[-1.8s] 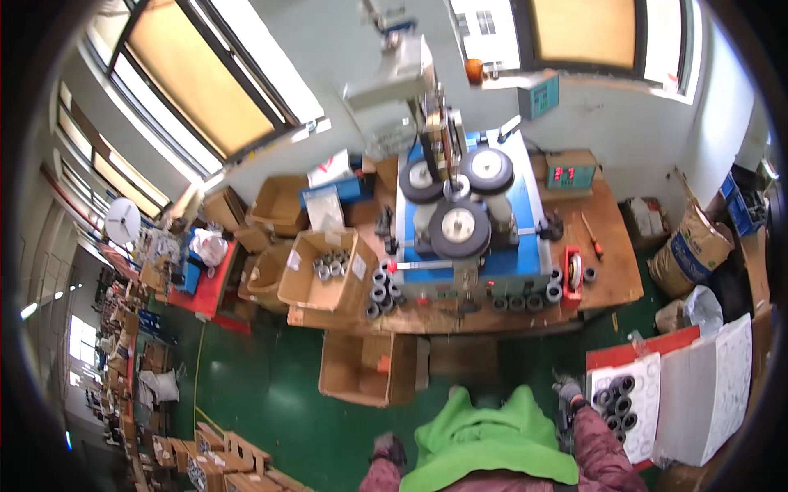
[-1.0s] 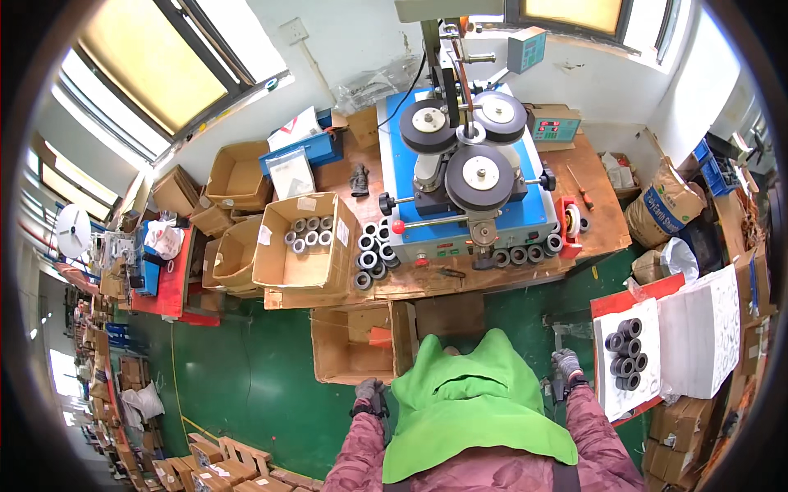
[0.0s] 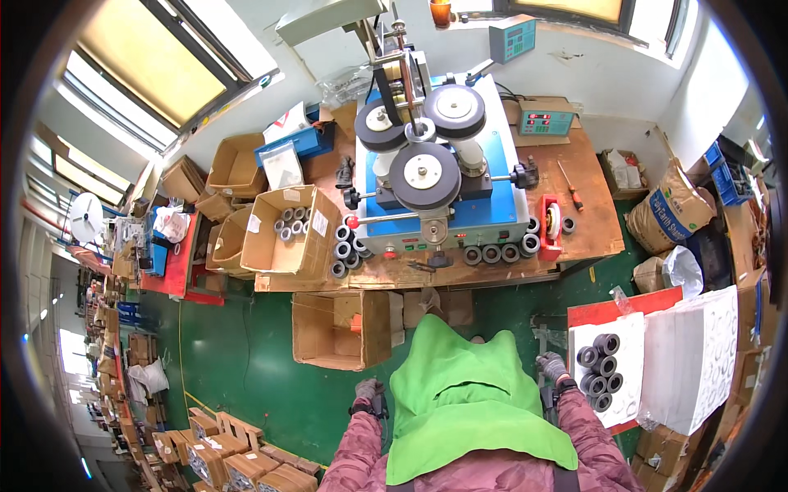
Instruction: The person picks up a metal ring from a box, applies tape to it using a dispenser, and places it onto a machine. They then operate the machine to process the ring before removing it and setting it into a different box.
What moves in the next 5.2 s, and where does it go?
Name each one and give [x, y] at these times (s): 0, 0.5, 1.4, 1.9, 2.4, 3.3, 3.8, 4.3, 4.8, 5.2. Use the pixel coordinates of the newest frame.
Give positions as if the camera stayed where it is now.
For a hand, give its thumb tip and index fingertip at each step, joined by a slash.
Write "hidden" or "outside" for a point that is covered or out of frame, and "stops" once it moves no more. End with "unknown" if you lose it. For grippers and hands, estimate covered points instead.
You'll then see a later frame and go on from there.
roller arm with red-knobbed lever: [424, 173] [424, 173] [424, 173] [424, 173] [424, 173] [424, 173] [424, 173] [424, 173] [436, 185] [394, 211]
left hand: [377, 380]/[377, 380] [377, 365]/[377, 365] [367, 333]/[370, 335] [367, 311]/[370, 310] [441, 283]/[436, 278] [400, 266]/[410, 265] [397, 253]/[406, 256] [362, 264]/[363, 260] [384, 237]/[377, 228] [402, 303]/[401, 305]
right hand: [536, 359]/[537, 360] [542, 365]/[543, 369] [519, 347]/[522, 349] [524, 330]/[524, 333] [561, 292]/[563, 288] [553, 304]/[556, 300] [564, 315]/[567, 313] [533, 244]/[534, 241] [446, 157]/[442, 154] [439, 148]/[436, 161]

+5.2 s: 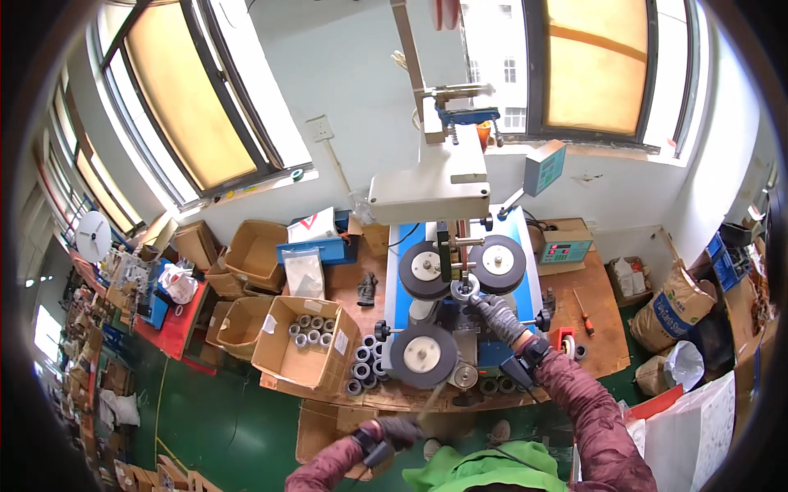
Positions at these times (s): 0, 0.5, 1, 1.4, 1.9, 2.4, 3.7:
tape-wrapped metal ring: [464, 288] [459, 292] [466, 297] [467, 322] hidden hidden hidden
roller arm with red-knobbed lever: [422, 354] [410, 374] stops
thin translucent tape strip: hidden hidden hidden hidden [502, 420] [490, 436] hidden
left hand: [421, 435]/[419, 435] [456, 293]/[460, 291] [451, 293]/[457, 289] [472, 323]/[472, 314] [455, 432]/[454, 431] [392, 410]/[389, 419] [335, 439]/[334, 437]
right hand: [471, 298]/[466, 308] [463, 296]/[465, 298] [464, 289]/[469, 283] [461, 293]/[457, 296] [549, 405]/[545, 412] [555, 454]/[553, 455] [468, 326]/[470, 301]

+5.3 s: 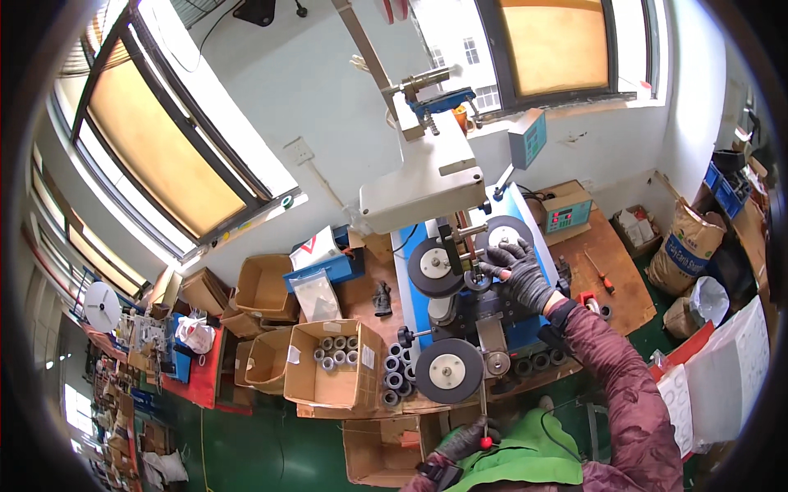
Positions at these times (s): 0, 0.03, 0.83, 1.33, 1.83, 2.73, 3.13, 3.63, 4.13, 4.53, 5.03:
roller arm with red-knobbed lever: [447, 370] [450, 369] [483, 317] [491, 311] [483, 306] [487, 320] stops
left hand: [468, 424]/[473, 425] [475, 422]/[483, 427] [426, 345]/[425, 352] [424, 348]/[423, 348] [427, 346]/[423, 344] [407, 354]/[405, 345] [495, 358]/[494, 350] [474, 298]/[471, 295] [470, 289]/[467, 286] [473, 293]/[471, 291] [470, 282]/[467, 277]
right hand: [487, 289]/[475, 270] [493, 287]/[482, 268] [509, 274]/[506, 250] [605, 299]/[605, 289] [546, 257]/[543, 243] [474, 256]/[477, 249] [495, 361]/[499, 354] [518, 349]/[518, 341] [526, 318]/[526, 313] [515, 284]/[514, 279] [496, 260]/[495, 257]

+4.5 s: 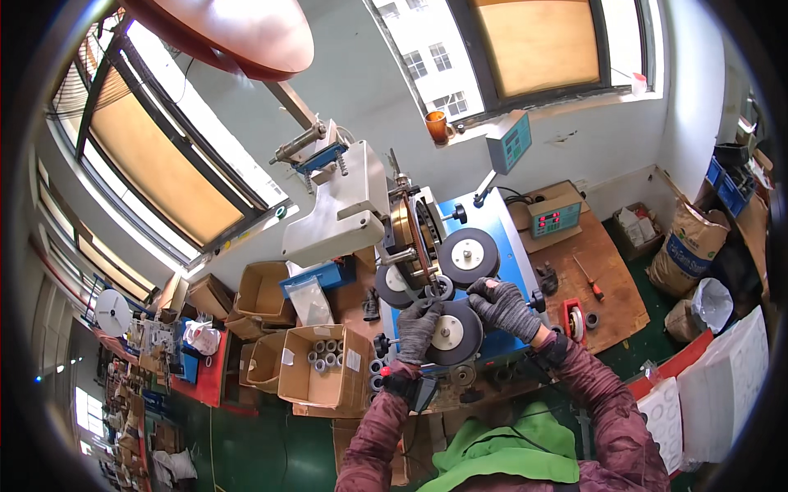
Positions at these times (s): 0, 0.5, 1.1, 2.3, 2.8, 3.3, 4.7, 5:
left hand: [437, 305]/[436, 303] [434, 294]/[433, 289] [450, 337]/[446, 330] [503, 372]/[497, 363] [457, 333]/[452, 326] [446, 340]/[442, 335] [439, 366]/[438, 366] [435, 387]/[435, 388]
right hand: [474, 298]/[474, 293] [457, 273]/[458, 269] [442, 263]/[444, 259] [445, 268]/[442, 255] [445, 275]/[447, 263] [442, 276]/[444, 265] stops

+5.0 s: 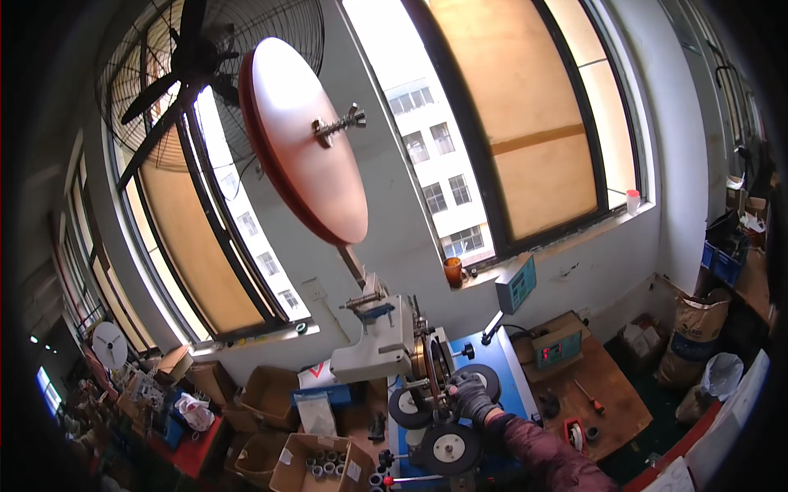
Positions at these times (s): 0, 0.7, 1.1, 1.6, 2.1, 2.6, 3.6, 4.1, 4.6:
right hand: [451, 399]/[450, 390] [451, 394]/[450, 387] [474, 448]/[471, 440] outside outside outside outside outside outside

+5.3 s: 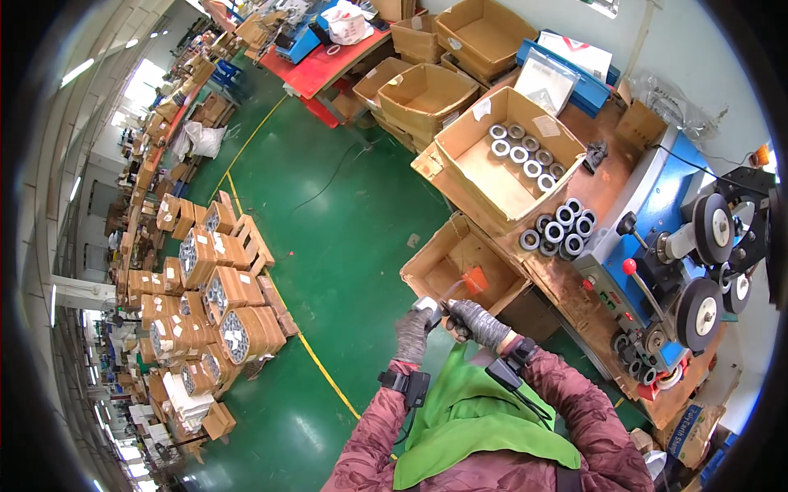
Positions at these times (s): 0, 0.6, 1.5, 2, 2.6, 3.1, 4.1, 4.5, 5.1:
tape-wrapped metal ring: [427, 311] [437, 313] [533, 332] [562, 351] [563, 354] [555, 352] [651, 395] [649, 396] [661, 413]
small dark snips: [452, 320] [493, 313] [598, 330] [598, 330] [598, 330] [598, 330] hidden hidden hidden
left hand: [426, 314]/[427, 312] [434, 312]/[436, 309] [528, 325]/[524, 316] [558, 346]/[557, 335] [559, 349]/[554, 342] [551, 348]/[548, 339] [630, 395]/[633, 385] [635, 398]/[641, 380] [647, 425]/[651, 396]
right hand: [450, 304]/[445, 316] [483, 298]/[482, 311] [621, 395]/[621, 390] [644, 379]/[648, 382] [629, 399]/[629, 396] [638, 388]/[625, 391] [638, 411]/[639, 406] [652, 408]/[663, 391] [643, 399]/[656, 375]

